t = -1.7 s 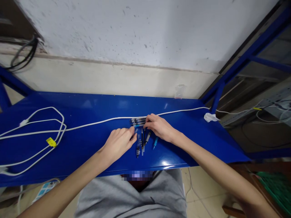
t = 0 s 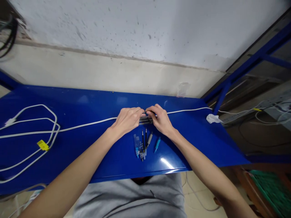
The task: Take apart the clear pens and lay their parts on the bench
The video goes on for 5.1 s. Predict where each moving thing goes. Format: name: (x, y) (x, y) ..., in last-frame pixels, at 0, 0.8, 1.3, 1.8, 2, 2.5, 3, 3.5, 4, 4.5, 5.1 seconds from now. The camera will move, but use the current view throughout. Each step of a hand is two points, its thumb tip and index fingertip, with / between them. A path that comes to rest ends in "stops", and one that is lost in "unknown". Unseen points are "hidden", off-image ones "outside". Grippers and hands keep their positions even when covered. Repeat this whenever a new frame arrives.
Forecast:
clear pen with blue trim: (144, 111) (140, 112) (141, 109) (129, 107) (133, 109) (136, 111) (139, 126) (132, 148) (133, 145) stops
blue pen grip section: hidden hidden hidden (161, 108) (155, 113) (154, 114) (168, 112) (161, 122) (162, 119) (158, 119) (157, 120)
pen ink refill: hidden hidden hidden (136, 104) (140, 107) (144, 108) (158, 111) (158, 131) (157, 129) (157, 127) (155, 129)
left hand: (142, 113)/(141, 115) (138, 114)/(139, 116) (137, 113)/(142, 110) (128, 105)/(129, 111) (133, 108)/(133, 113) (137, 111)/(137, 116) (147, 117)/(148, 119) (133, 134)/(131, 135) (132, 102)/(126, 114) (130, 104)/(123, 117) (135, 107)/(127, 120)
right hand: (147, 111)/(146, 114) (142, 113)/(142, 113) (152, 113)/(143, 111) (161, 105)/(158, 110) (153, 109)/(150, 114) (150, 115)/(148, 120) (164, 103)/(160, 112) (151, 124)/(156, 131) (151, 119)/(155, 127) (149, 117)/(154, 124) (147, 118)/(151, 126)

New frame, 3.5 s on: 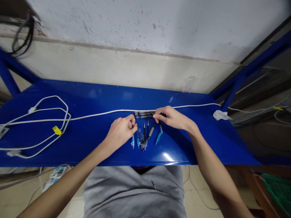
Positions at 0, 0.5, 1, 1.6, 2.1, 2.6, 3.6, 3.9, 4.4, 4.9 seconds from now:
blue pen grip section: (163, 115) (164, 112) (160, 112) (159, 113) hidden hidden hidden hidden hidden (169, 120)
pen ink refill: (160, 124) (159, 122) (159, 120) (156, 123) (150, 129) (149, 131) (148, 135) (148, 134) (147, 136) (148, 132)
left hand: (135, 126)/(133, 127) (135, 95)/(129, 107) (133, 96)/(126, 109) (137, 99)/(129, 112) (139, 101)/(131, 113) (138, 100)/(131, 113) (136, 99)/(129, 112) (137, 100)/(130, 112) stops
right hand: (152, 116)/(157, 124) (153, 111)/(157, 120) (151, 109)/(156, 118) (149, 111)/(153, 119) (143, 120)/(148, 126) (142, 120)/(146, 126) (144, 123)/(143, 126) (142, 123)/(144, 124) (142, 128)/(142, 130) (166, 119)/(163, 118)

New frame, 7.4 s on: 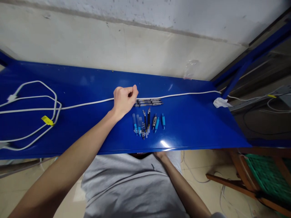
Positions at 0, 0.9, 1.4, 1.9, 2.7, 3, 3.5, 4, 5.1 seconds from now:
clear pen with black trim: (146, 105) (146, 105) (148, 101) (150, 95) (140, 91) (143, 93) stops
dark pen grip section: (157, 104) (157, 104) (160, 101) (162, 95) hidden hidden hidden hidden (152, 94)
left hand: (136, 86)/(129, 99) (140, 90)/(133, 101) (144, 99)/(142, 103) (147, 97)/(146, 96) (136, 90)/(135, 97) (138, 92)/(136, 99) (144, 93)/(139, 96) (142, 94)/(143, 96) (141, 93)/(142, 94)

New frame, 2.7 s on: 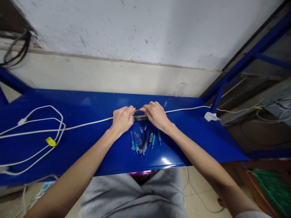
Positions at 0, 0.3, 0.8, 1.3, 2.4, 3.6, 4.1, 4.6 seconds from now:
dark pen grip section: hidden hidden hidden hidden (147, 113) (146, 127) (147, 123) (144, 126)
left hand: (134, 109)/(132, 116) (135, 111)/(133, 117) (141, 112)/(136, 115) (139, 113)/(140, 114) (138, 112)/(139, 113) (132, 108)/(134, 113) stops
right hand: (141, 110)/(141, 111) (142, 113)/(141, 113) (143, 114)/(142, 113) (146, 111)/(145, 114) (148, 111)/(145, 113) (139, 133)/(139, 135) (142, 126)/(137, 127) (138, 130)/(136, 129)

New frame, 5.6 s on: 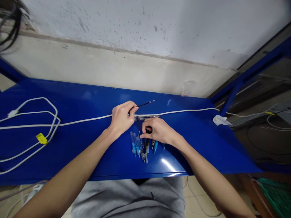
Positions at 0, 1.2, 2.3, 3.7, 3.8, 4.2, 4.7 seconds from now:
clear pen with black trim: (135, 107) (137, 109) (130, 124) (130, 144) stops
dark pen grip section: (149, 129) (171, 134) (174, 141) stops
pen ink refill: (145, 104) (148, 106) (151, 136) stops
clear pen with black trim: (142, 119) (142, 119) (142, 119) (147, 107) (149, 107) (147, 107) (146, 110)
dark pen grip section: hidden (156, 119) hidden (157, 107) (158, 108) (158, 107) hidden
left hand: (136, 107)/(136, 112) (138, 108)/(139, 114) (135, 110)/(134, 111) (143, 105)/(142, 104) (143, 106)/(144, 101) (139, 107)/(141, 111) (137, 110)/(139, 114)
right hand: (141, 137)/(146, 133) (168, 132)/(164, 129) (150, 120)/(150, 122) (156, 97)/(158, 107) (156, 99)/(156, 109) (151, 104)/(150, 107) (148, 108)/(147, 111)

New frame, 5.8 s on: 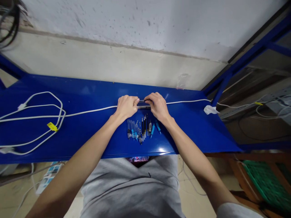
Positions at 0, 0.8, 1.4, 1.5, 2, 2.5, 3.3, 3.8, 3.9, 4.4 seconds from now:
clear pen with black trim: (141, 101) (131, 94) (133, 95) (133, 95) (133, 96) (140, 100) (137, 97) (122, 125) (124, 129) (126, 128)
dark pen grip section: hidden (162, 95) (148, 110) (147, 112) (146, 114) (164, 119) stops
pen ink refill: hidden (137, 93) (140, 95) (140, 95) (140, 95) (148, 100) (151, 114) (149, 123) stops
clear pen with black trim: (143, 108) (143, 108) (143, 108) (143, 108) (143, 108) (143, 108) (143, 108) (142, 106) (142, 106) (148, 96)
left hand: (137, 99)/(135, 106) (129, 95)/(133, 98) (131, 97)/(134, 99) (131, 97)/(135, 99) (130, 97)/(134, 99) (139, 101)/(142, 104) (140, 97)/(139, 95) (127, 111)/(125, 112) (129, 114)/(125, 117) (146, 98)/(146, 98)
right hand: (147, 99)/(145, 102) (156, 92)/(154, 96) (140, 116)/(139, 116) (140, 120)/(140, 120) (140, 121)/(141, 118) (168, 110)/(166, 110) (147, 100)/(150, 106) (149, 107)/(150, 107) (149, 109)/(150, 108) (151, 96)/(152, 101)

